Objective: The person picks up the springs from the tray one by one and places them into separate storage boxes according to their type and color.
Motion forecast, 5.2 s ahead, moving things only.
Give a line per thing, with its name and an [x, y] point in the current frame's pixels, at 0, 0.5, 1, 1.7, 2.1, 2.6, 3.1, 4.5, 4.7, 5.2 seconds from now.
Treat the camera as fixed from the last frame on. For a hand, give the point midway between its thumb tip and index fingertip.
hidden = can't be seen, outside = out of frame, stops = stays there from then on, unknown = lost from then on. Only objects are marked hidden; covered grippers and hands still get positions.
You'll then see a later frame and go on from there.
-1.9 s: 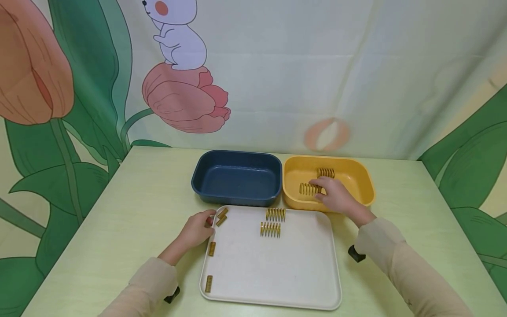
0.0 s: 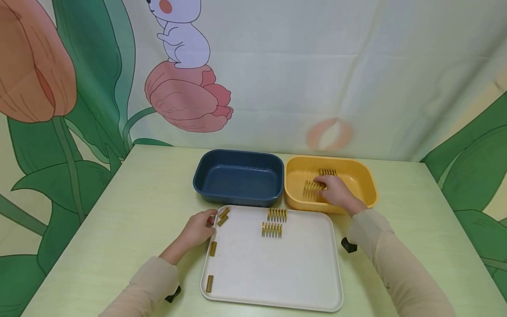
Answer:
right hand: [303, 183] [303, 183] [302, 185] [301, 186] [302, 183] [303, 181] [299, 185] [290, 199] [288, 201] [284, 204]

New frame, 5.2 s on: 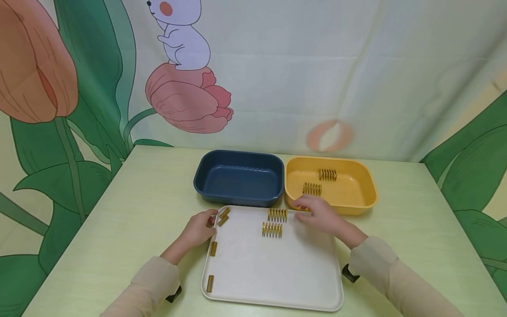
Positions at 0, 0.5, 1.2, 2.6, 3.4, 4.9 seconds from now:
right hand: [283, 205] [279, 209] [275, 211] stops

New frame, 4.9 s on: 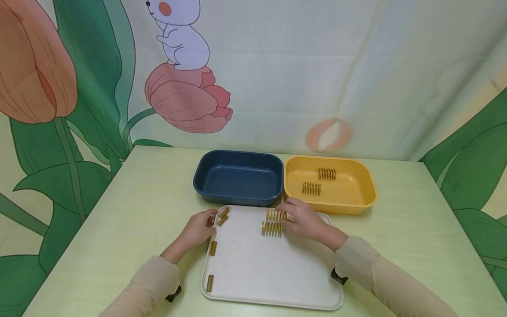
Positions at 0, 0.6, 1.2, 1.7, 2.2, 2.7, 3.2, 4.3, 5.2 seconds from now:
large gold coil spring: [276, 215] [277, 211] [279, 206] [282, 202] [287, 196] [292, 193] [296, 192] [303, 186] [305, 187]
right hand: [271, 210] [272, 206] [274, 201] [277, 198] [281, 193] [284, 190] [286, 189] [294, 183] [296, 183]

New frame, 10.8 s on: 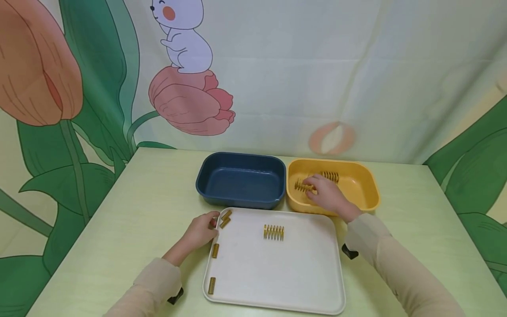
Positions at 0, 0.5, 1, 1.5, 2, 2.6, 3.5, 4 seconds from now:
right hand: [293, 185] [291, 188] [289, 190] [286, 194] [282, 199] [279, 205] [274, 208] [272, 213]

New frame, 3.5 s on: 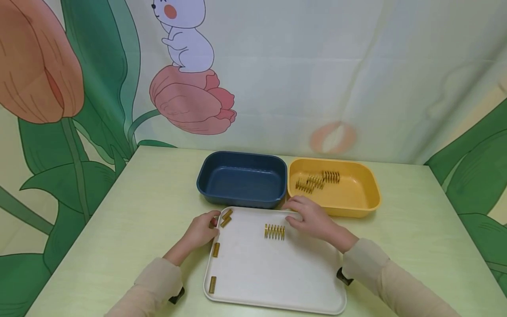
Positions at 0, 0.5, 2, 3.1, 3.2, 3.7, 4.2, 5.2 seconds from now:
large gold coil spring: [275, 231] [275, 231] [274, 230] [274, 232] [274, 232] [275, 229] [276, 225] [282, 211]
right hand: [275, 208] [273, 213] [267, 222] [267, 224] [267, 224] [269, 221] [270, 217] [276, 205]

